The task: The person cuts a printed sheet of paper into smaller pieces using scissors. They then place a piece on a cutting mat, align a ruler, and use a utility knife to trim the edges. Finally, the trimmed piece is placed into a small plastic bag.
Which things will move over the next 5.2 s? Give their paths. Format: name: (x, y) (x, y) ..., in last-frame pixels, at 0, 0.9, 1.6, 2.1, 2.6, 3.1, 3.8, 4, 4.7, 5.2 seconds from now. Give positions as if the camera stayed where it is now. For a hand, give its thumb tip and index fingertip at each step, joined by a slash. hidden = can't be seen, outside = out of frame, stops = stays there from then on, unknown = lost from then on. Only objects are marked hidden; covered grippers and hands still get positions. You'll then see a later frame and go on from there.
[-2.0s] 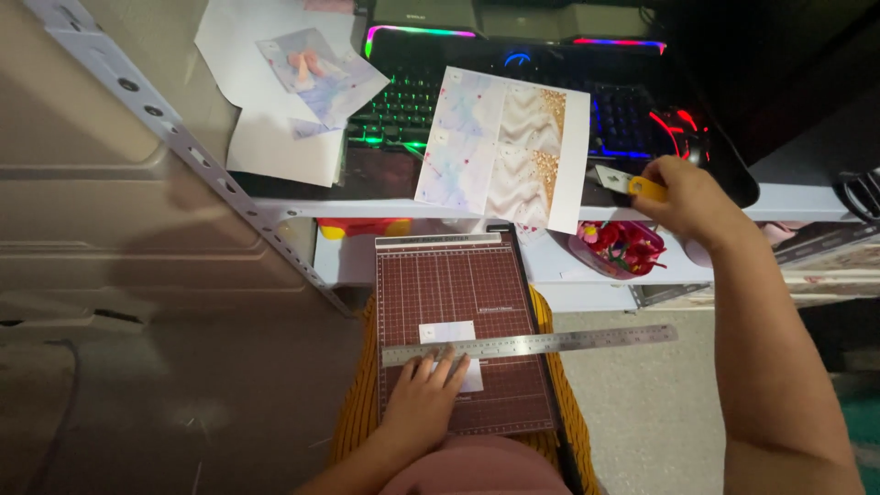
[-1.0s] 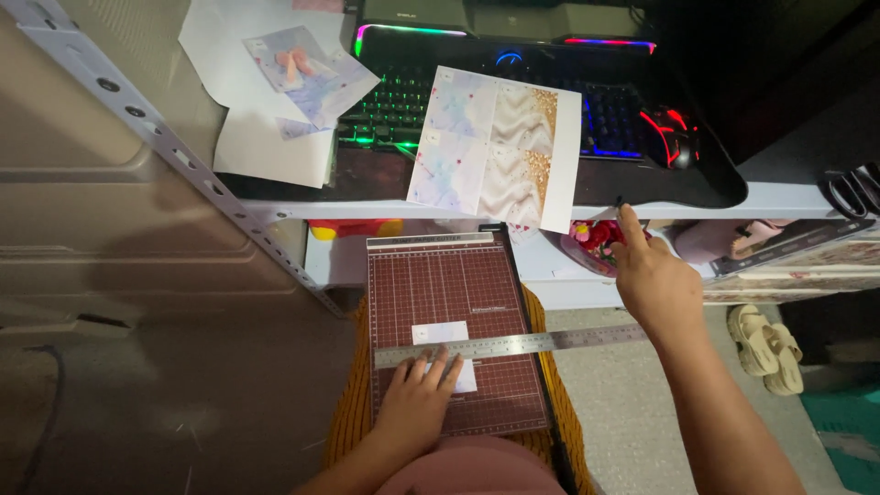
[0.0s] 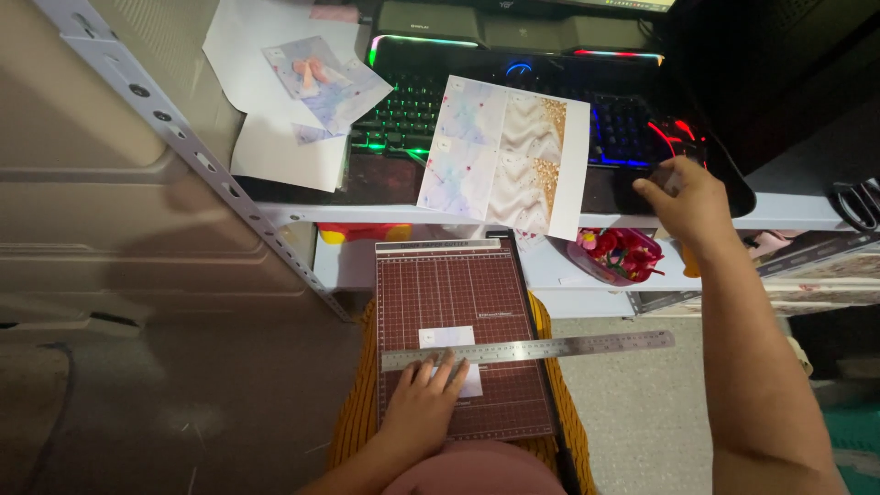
yellow utility knife: (685, 242) hidden (689, 245) (573, 335) (471, 332) (493, 328) (489, 329) (492, 329) (499, 333) (511, 336)
right hand: (641, 182)/(655, 175) (631, 175)/(652, 207) (650, 176)/(651, 206) (530, 315)/(522, 324) (460, 341)/(456, 337) (455, 342)/(455, 340) (452, 352)/(462, 351) (454, 351)/(459, 349) (462, 352)/(466, 352) (476, 347)/(482, 349)

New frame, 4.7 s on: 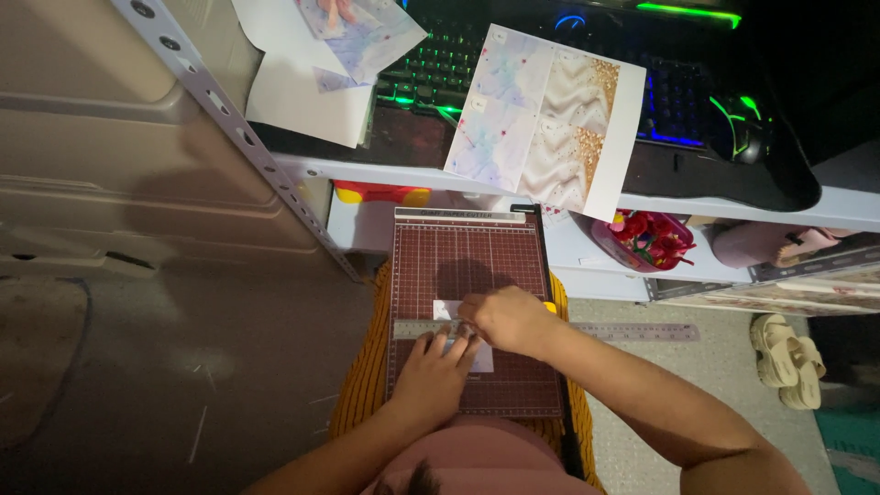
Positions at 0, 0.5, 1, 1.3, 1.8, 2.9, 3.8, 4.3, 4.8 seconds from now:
yellow utility knife: (514, 311) (527, 315) (531, 312) (561, 305) (721, 226) (702, 227) (723, 217) (728, 203) (714, 149)
left hand: (458, 378)/(478, 336) (460, 377)/(478, 337) (455, 381)/(477, 335) (453, 370)/(477, 335) (453, 369)/(477, 336) (452, 367)/(476, 335) (454, 360)/(478, 334) (455, 355)/(476, 334) (465, 357)/(481, 334)
right hand: (474, 327)/(478, 327) (489, 323)/(495, 326) (498, 322)/(488, 316) (561, 300)/(545, 291) (715, 188)/(714, 178) (701, 188)/(701, 182) (688, 174)/(712, 186) (685, 174)/(711, 162) (699, 162)/(723, 140)

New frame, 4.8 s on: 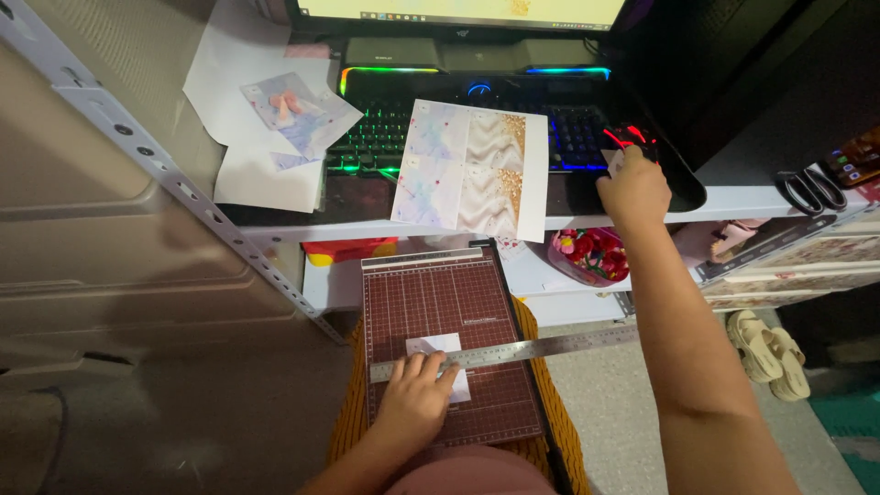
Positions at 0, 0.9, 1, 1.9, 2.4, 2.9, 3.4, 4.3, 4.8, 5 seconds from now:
yellow utility knife: (619, 170) (568, 288) (538, 325) (493, 334) (491, 335) (545, 313) (638, 202) (616, 182) stops
steel ruler: (516, 352) (514, 350) (514, 350) (514, 350) (514, 350) (514, 350) (513, 350) (517, 348) (515, 362) (509, 370)
small pastel printed card: (437, 367) (439, 372) (439, 372) (439, 372) (439, 372) (439, 372) (439, 372) (415, 368) (347, 374) (341, 352)
left hand: (443, 387)/(456, 363) (464, 322)/(468, 289) (473, 309)/(475, 278) (453, 309)/(459, 306) (458, 312)/(459, 309) (474, 343)/(479, 324) (420, 369)/(406, 334) (413, 386)/(387, 322) (344, 390)/(308, 320) (340, 376)/(303, 293)
right hand: (609, 182)/(624, 162) (541, 254)/(548, 226) (510, 292)/(512, 260) (488, 334)/(485, 343) (486, 335)/(484, 338) (537, 295)/(528, 286) (600, 187)/(584, 185) (494, 322)/(485, 317) (464, 381)/(457, 367) (448, 379)/(443, 363)

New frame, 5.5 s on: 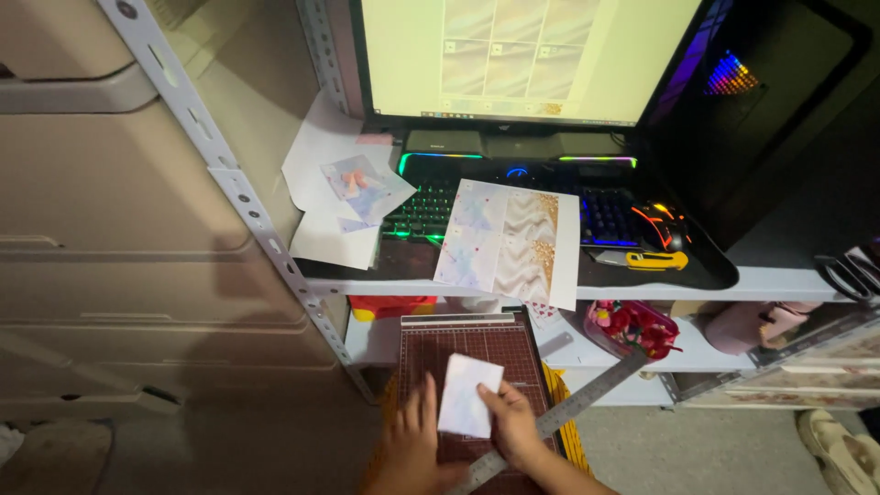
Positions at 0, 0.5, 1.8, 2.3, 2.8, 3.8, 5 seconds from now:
small pastel printed card: (470, 396) (481, 395) (478, 392) (478, 391) (477, 393) (468, 408) (485, 419)
pack of clear plastic bags: hidden hidden (349, 250) (349, 239) (342, 262) (467, 332) (465, 378)
left hand: (473, 465)/(424, 377) (417, 479)/(429, 429) (353, 263)/(331, 237) (378, 253)/(325, 241) (327, 254)/(304, 243) (427, 364)/(407, 376) (439, 324)/(447, 326)

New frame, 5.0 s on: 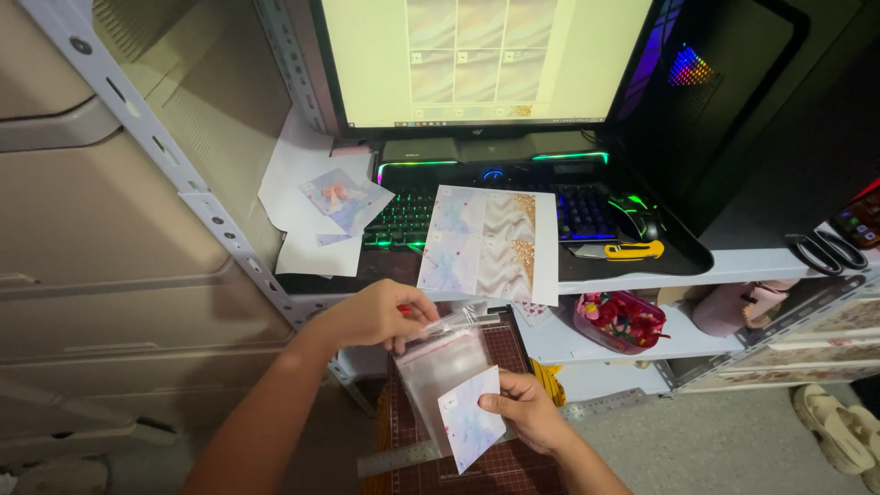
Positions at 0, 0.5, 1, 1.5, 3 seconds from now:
small pastel printed card: (472, 418) (472, 421) (474, 418) (473, 433) (502, 388)
pack of clear plastic bags: (447, 378) (444, 383) (441, 377) (439, 389) (275, 178)
single clear plastic bag: hidden hidden (409, 314) (436, 352) (419, 253)
left hand: (425, 328)/(433, 329) (433, 345)/(427, 344) (390, 260)/(398, 273) (428, 366)/(423, 374) (377, 234)/(387, 225)
right hand: (481, 402)/(471, 392) (480, 405)/(471, 396) (483, 403)/(472, 392) (481, 416)/(470, 407) (514, 374)/(501, 363)

